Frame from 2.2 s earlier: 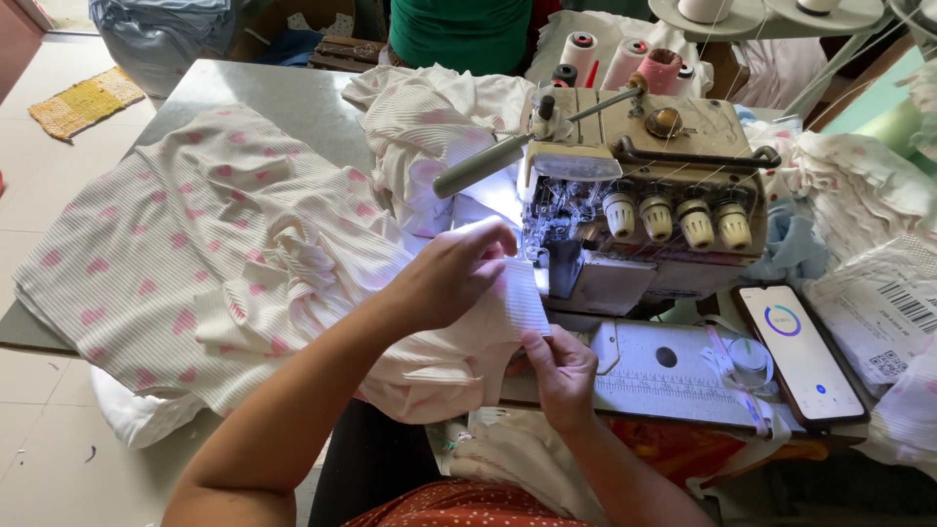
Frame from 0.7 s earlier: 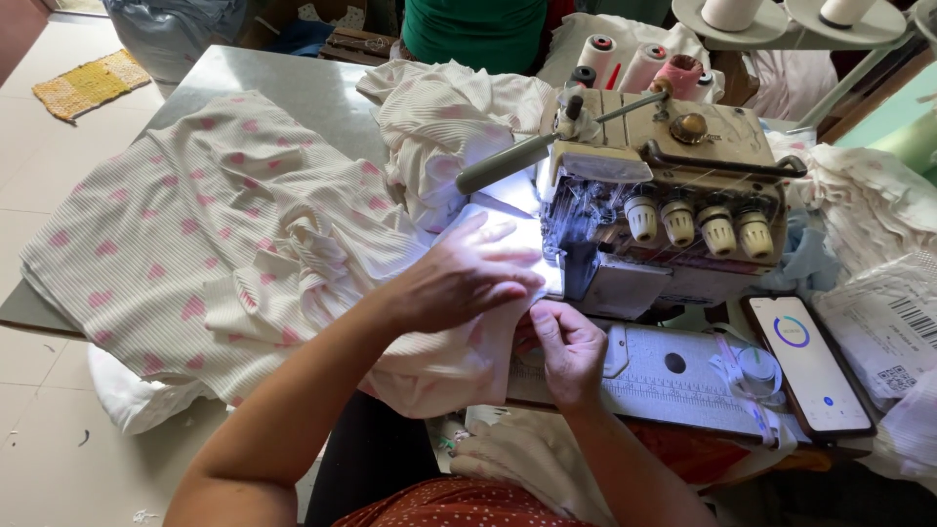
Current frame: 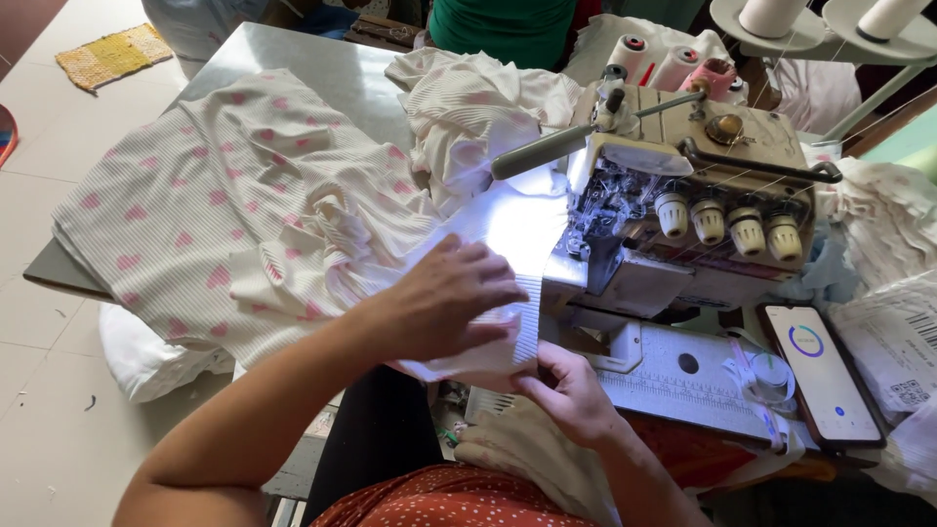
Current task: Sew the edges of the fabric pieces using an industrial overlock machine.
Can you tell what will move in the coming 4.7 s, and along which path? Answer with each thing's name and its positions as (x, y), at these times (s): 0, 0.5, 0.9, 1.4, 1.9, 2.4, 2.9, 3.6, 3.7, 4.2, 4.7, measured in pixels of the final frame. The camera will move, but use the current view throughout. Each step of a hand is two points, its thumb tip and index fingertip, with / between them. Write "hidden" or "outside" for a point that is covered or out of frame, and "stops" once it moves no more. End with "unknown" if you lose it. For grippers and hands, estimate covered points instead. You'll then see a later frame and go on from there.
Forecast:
white ribbed heart-print garment: (417, 263) (428, 278) (440, 279) (447, 277) (447, 274) (434, 269) (430, 264) (447, 240) (440, 244) (442, 245) (432, 251)
left hand: (511, 323)/(515, 305) (482, 384)/(493, 383) (510, 401)/(519, 401) (546, 374)/(530, 369) (548, 372)/(539, 362) (551, 318)/(541, 322) (539, 296)/(533, 299) (587, 256)/(591, 256) (574, 260)/(578, 265) (578, 285)/(589, 252) (574, 264)/(561, 248)
right hand: (513, 378)/(504, 370) (528, 396)/(517, 383) (536, 394)/(530, 388) (545, 387)/(531, 391) (547, 389)/(530, 385) (529, 369)/(550, 341) (532, 371)/(528, 361) (584, 327)/(577, 323) (577, 323)/(572, 323) (574, 305)/(575, 298) (578, 297)/(586, 274)

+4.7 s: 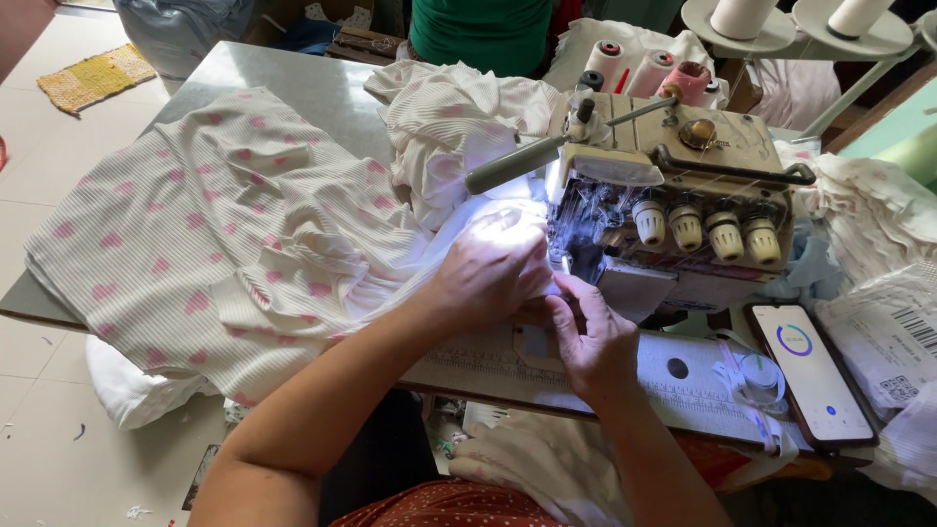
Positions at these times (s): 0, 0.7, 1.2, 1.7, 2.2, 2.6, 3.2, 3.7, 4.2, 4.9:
white ribbed heart-print garment: (398, 261) (351, 226) (404, 221) (473, 97) (461, 132) stops
white ribbed heart-print fabric panel: (187, 214) (187, 214) (187, 214) (187, 214) (187, 214) (274, 223) (377, 271) (379, 265) (404, 267) (404, 267)
white ribbed heart-print fabric panel: hidden hidden hidden hidden hidden hidden hidden hidden (599, 481) (567, 461)
left hand: (548, 267)/(533, 252) (387, 269)/(385, 267) (449, 272)/(426, 261) (459, 118)/(479, 62) (393, 239)/(385, 247) (418, 165)/(428, 180) (548, 304)/(554, 278) (555, 317)/(568, 279) (556, 450)/(548, 451) (566, 418)/(553, 422)
right hand: (551, 300)/(558, 277) (545, 329)/(538, 332) (541, 332)/(565, 360) (539, 328)/(562, 354) (511, 369)/(543, 370) (501, 339)/(492, 341) (456, 400)/(449, 381) (479, 415)/(480, 420) (628, 453)/(621, 441) (588, 475)/(575, 456)

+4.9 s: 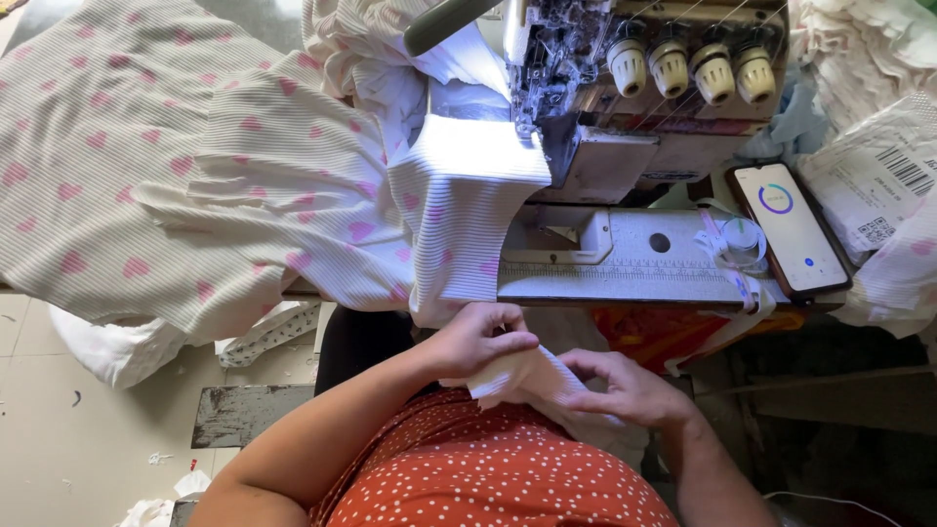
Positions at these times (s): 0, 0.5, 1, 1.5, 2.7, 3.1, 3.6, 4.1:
white ribbed heart-print fabric panel: (539, 384) (569, 400) (567, 383) (572, 379) (887, 384) (550, 398) (427, 318) (357, 229)
left hand: (534, 341)/(522, 347) (542, 419)/(519, 410) (606, 301)/(576, 323) (616, 316)/(610, 305) (533, 382)/(519, 384) (617, 283)/(623, 301) (373, 118)/(413, 151) (251, 109)/(238, 116)
right hand: (561, 393)/(548, 376) (600, 376)/(585, 372) (613, 377)/(611, 376) (623, 357)/(610, 359) outside (617, 432)/(598, 427) (546, 430)/(516, 418) (524, 178)/(533, 191)

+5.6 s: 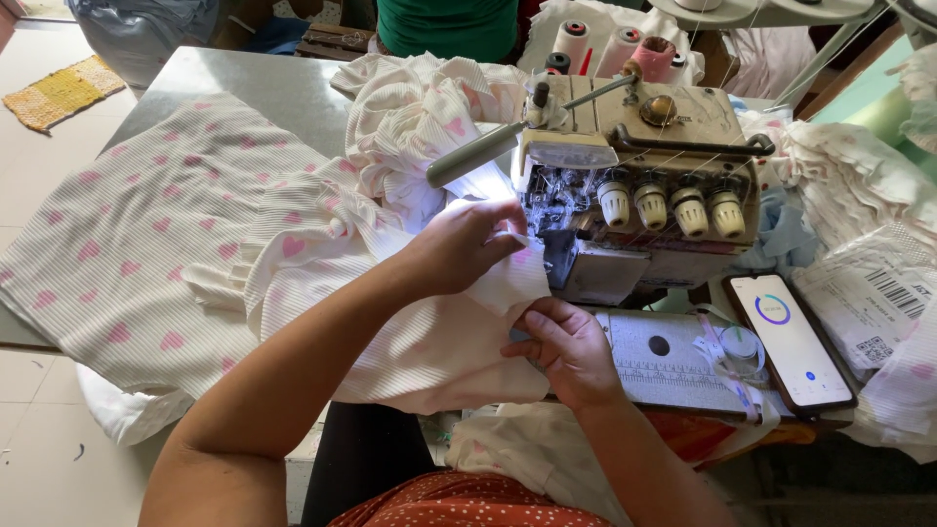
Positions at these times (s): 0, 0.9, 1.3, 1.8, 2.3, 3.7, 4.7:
white ribbed heart-print fabric panel: (263, 227) (262, 230) (258, 231) (247, 234) (249, 240) (259, 229) (259, 241)
white ribbed heart-print fabric panel: (417, 337) (416, 346) (414, 351) (362, 321) (351, 306) (395, 297) (396, 301)
left hand: (516, 238)/(526, 233) (500, 268)/(494, 265) (508, 267)/(503, 257) (509, 358)/(520, 296) (506, 333)/(520, 293) (501, 398)/(496, 395) (536, 389)/(546, 358)
right hand: (529, 318)/(523, 313) (518, 341)/(505, 358) (520, 341)/(507, 355) (522, 347)/(508, 365) (527, 312)/(511, 334) (504, 384)/(508, 386) (537, 394)/(524, 392)

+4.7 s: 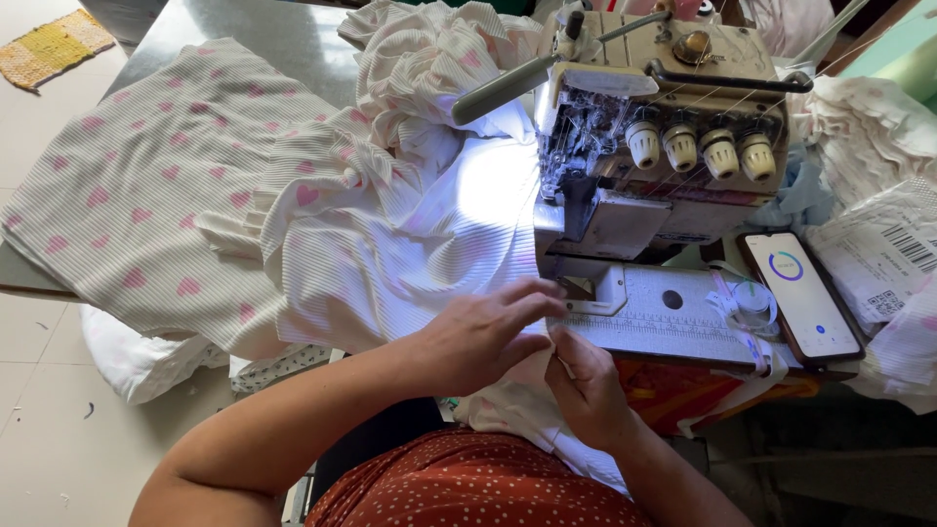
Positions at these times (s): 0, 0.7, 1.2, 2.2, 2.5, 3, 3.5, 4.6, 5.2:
white ribbed heart-print fabric panel: (263, 190) (259, 193) (253, 196) (259, 182) (258, 189) (256, 199) (246, 206) hidden hidden
white ribbed heart-print fabric panel: (407, 256) (394, 256) (385, 260) (397, 221) (389, 219) (375, 213) (340, 204) (433, 79) (433, 79)
white ribbed heart-print fabric panel: (154, 176) (154, 176) (154, 176) (154, 176) (154, 176) (154, 176) (154, 176) (154, 176) (293, 197)
left hand: (552, 345)/(562, 315) (518, 277)/(511, 279) (517, 270)/(514, 270) (557, 271)/(556, 217) (544, 247)/(550, 208) (539, 221)/(530, 179) (495, 195)/(468, 159) (397, 134)/(383, 149) (251, 115)/(283, 111)
right hand: (550, 353)/(536, 350) (522, 344)/(524, 322) (521, 338)/(521, 324) (548, 284)/(552, 269) (542, 267)/(544, 248) (546, 253)/(551, 230) (552, 263)/(553, 238) (551, 264)/(546, 246) (585, 419)/(462, 470)

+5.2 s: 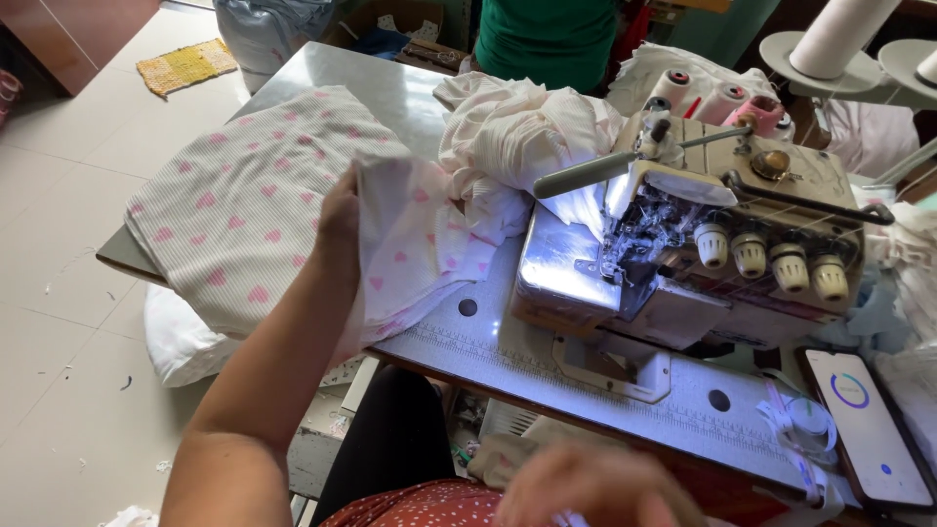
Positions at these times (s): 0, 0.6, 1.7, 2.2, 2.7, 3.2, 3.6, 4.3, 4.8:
white ribbed heart-print fabric panel: (388, 234) (386, 281) (431, 278) stops
white ribbed heart-print fabric panel: hidden hidden (605, 521) (594, 511) (584, 489) (610, 465) (443, 270) (451, 272) (471, 302)
left hand: (362, 156)/(388, 157) (581, 322)/(586, 303) (563, 501)/(560, 501) (548, 481)/(536, 484) (566, 490)/(584, 429) (484, 391)/(487, 388) (383, 37)/(364, 45) (620, 279)/(619, 275) (616, 287)/(605, 278)
right hand: (661, 506)/outside (644, 435)/(614, 430) (647, 525)/(640, 509) (643, 491)/(637, 456) (608, 472)/(604, 465) (758, 491)/(754, 436) (679, 336)/(684, 317) (637, 301)/(629, 316) (599, 352)/(591, 320)

